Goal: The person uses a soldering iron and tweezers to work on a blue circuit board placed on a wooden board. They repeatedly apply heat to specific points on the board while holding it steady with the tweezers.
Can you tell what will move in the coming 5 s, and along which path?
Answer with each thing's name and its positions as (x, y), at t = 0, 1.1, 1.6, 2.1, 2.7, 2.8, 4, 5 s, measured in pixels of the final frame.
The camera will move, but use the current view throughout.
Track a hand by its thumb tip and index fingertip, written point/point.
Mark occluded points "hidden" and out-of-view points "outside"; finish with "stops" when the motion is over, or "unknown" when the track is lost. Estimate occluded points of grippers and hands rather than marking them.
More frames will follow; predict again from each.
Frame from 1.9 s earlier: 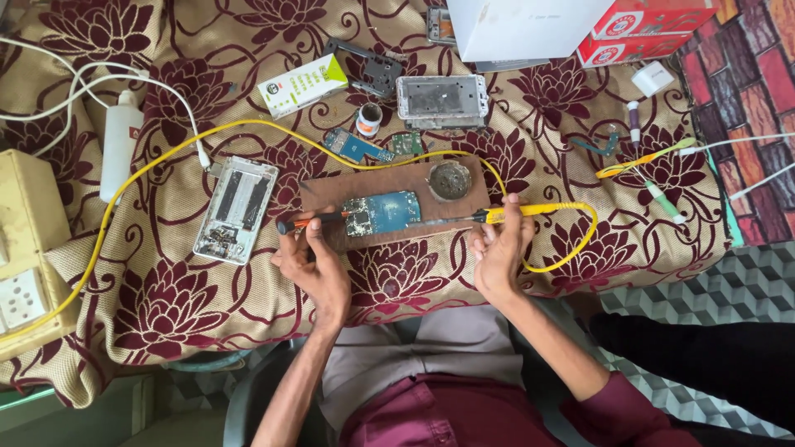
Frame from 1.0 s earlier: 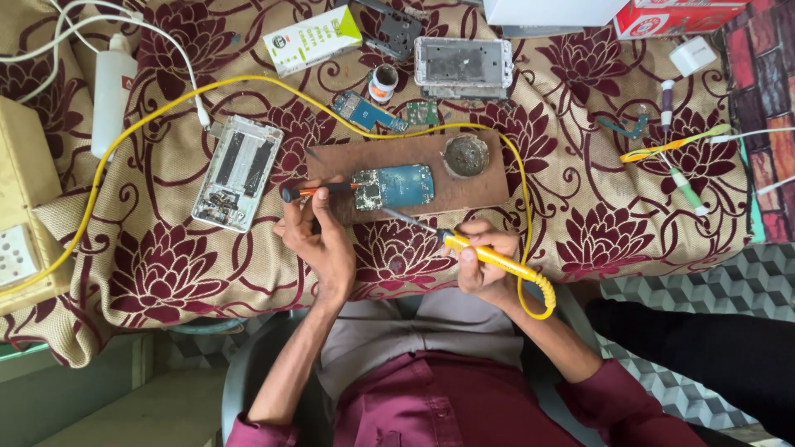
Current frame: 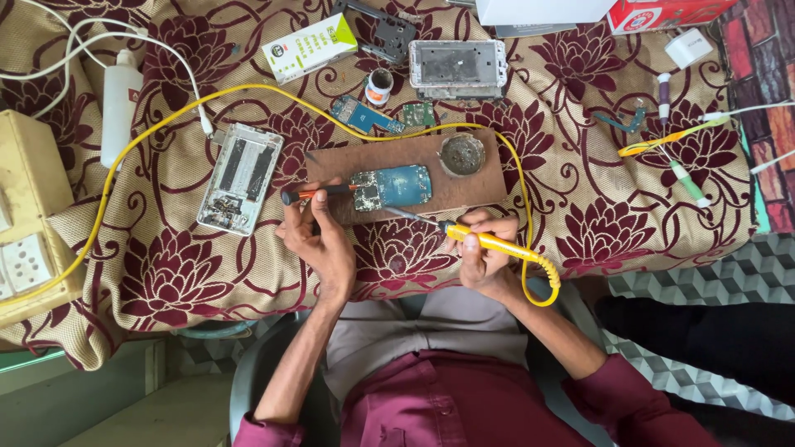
yellow soldering iron: (470, 235) (468, 226) (455, 212) (457, 194) (460, 193) (462, 191) (461, 198) (443, 175)
right hand: (468, 238)/(479, 229) (469, 227)/(476, 219) (444, 207)/(459, 204) (445, 185)/(461, 190) (451, 185)/(465, 187) (453, 182)/(467, 185) (452, 190)/(462, 195) (420, 181)/(436, 178)

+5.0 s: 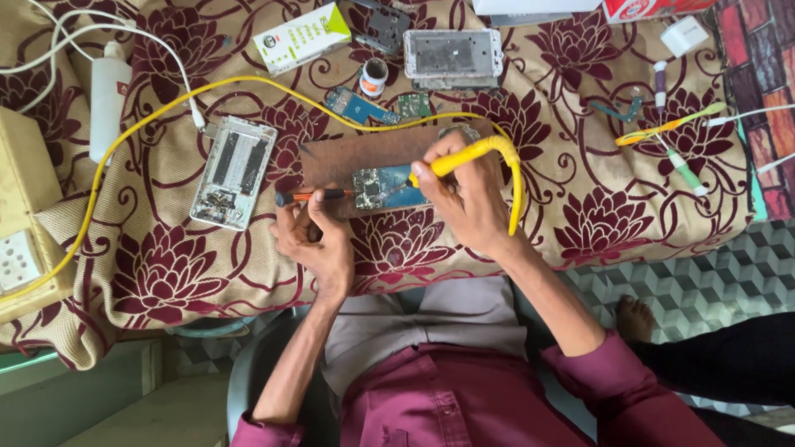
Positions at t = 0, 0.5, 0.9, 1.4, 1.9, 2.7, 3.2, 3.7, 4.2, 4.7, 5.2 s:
yellow soldering iron: (442, 165) (435, 150) (436, 155) (450, 149) (448, 154) (459, 163) (458, 160) (474, 164) (543, 181) (528, 203) (522, 211)
orange and black screwdriver: (311, 195) (313, 198) (312, 198) (320, 194) (326, 197) (326, 201) (323, 202) (329, 203) (322, 198) (315, 199) (312, 200)
left hand: (318, 192)/(314, 188) (316, 197)/(311, 190) (317, 194)/(315, 190) (322, 194)/(322, 183) (331, 206)/(332, 205) (328, 203)/(331, 198) (328, 204)/(331, 196) (328, 204)/(331, 198) (323, 195)/(324, 189) (311, 198)/(310, 192) (306, 201)/(304, 191)
right hand: (420, 171)/(435, 168) (411, 155)/(419, 157) (412, 156)/(424, 159) (434, 148)/(437, 152) (430, 156)/(435, 159) (443, 155)/(454, 166) (442, 153)/(456, 163) (467, 150)/(470, 166) (562, 168)/(549, 167) (539, 203)/(534, 194) (527, 212)/(530, 207)

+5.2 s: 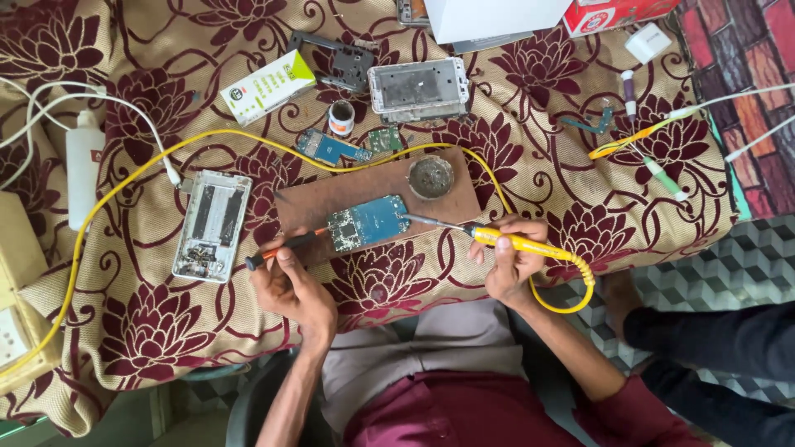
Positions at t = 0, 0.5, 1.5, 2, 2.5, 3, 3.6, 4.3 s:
orange and black screwdriver: (286, 246) (291, 246) (296, 243) (312, 244) (285, 245) (289, 243) (288, 246) (284, 247)
left hand: (279, 249)/(278, 237) (291, 245)/(291, 236) (295, 247)/(293, 237) (311, 243)/(317, 243) (281, 248)/(283, 239) (289, 245)/(291, 237) (288, 249)/(290, 240) (280, 251)/(283, 244)

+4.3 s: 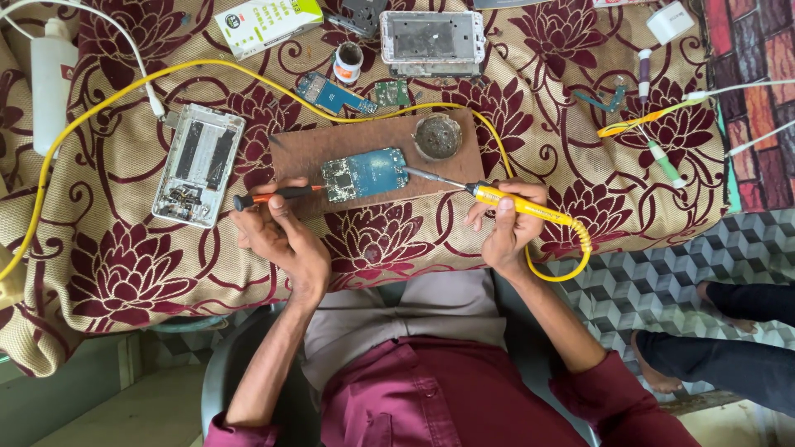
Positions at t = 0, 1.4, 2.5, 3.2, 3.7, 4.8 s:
yellow soldering iron: (499, 199) (489, 207) (487, 212) (486, 216) (488, 211) (479, 217)
left hand: (273, 198)/(276, 192) (280, 188)/(287, 184) stops
right hand: (507, 200)/(502, 189) (493, 210)/(496, 202) (487, 217)/(492, 205) (483, 220)/(490, 208) (488, 215)/(493, 205) (477, 221)/(487, 212)

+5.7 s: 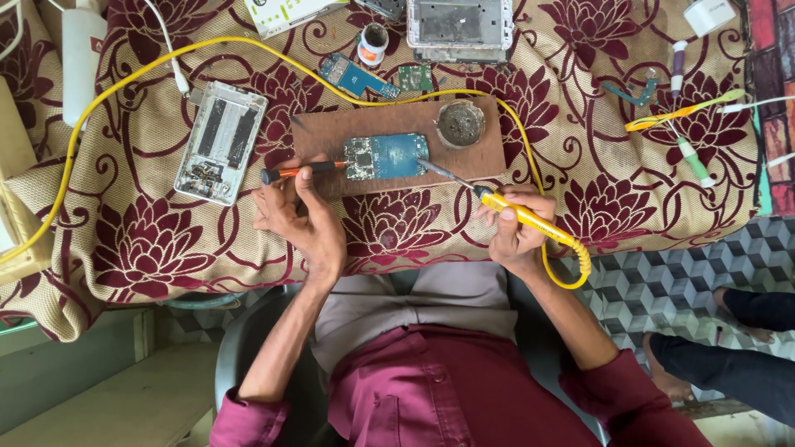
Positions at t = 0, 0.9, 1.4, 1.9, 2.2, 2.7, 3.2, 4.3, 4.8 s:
yellow soldering iron: (503, 206) (493, 219) (490, 221) (523, 200) (557, 164) (595, 138) (579, 132) (563, 139) (552, 137)
right hand: (502, 212)/(510, 201) (486, 218)/(502, 211) (482, 228)/(497, 213) (526, 203)/(532, 189) (588, 154)/(555, 158) (633, 129)/(590, 160) (599, 117)/(577, 134) (567, 124)/(556, 141) (554, 123)/(549, 142)

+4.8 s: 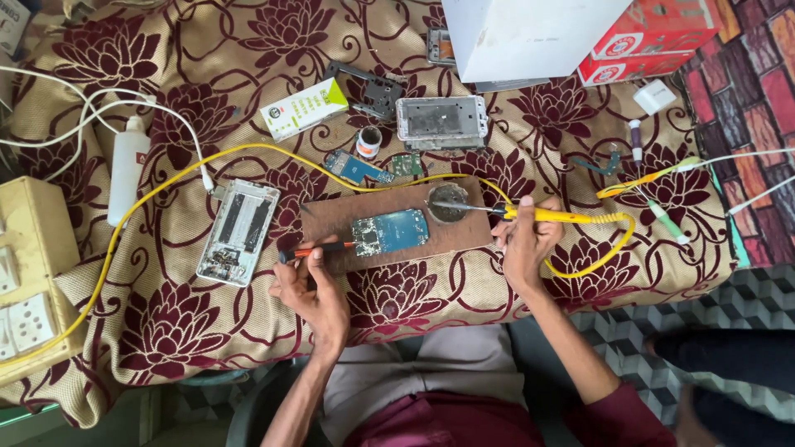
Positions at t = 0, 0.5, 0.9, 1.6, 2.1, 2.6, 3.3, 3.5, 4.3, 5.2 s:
yellow soldering iron: (527, 214) (520, 213) (526, 201) (549, 196) (509, 246) (516, 255) (478, 244) (472, 244) (481, 255) (461, 252)
right hand: (525, 202)/(525, 218) (513, 201)/(518, 218) (519, 187)/(522, 205) (550, 185)/(535, 208) (510, 251)/(505, 237) (522, 254)/(509, 246) (476, 249)/(480, 237) (472, 250)/(475, 238) (480, 261)/(487, 252) (458, 255)/(465, 248)

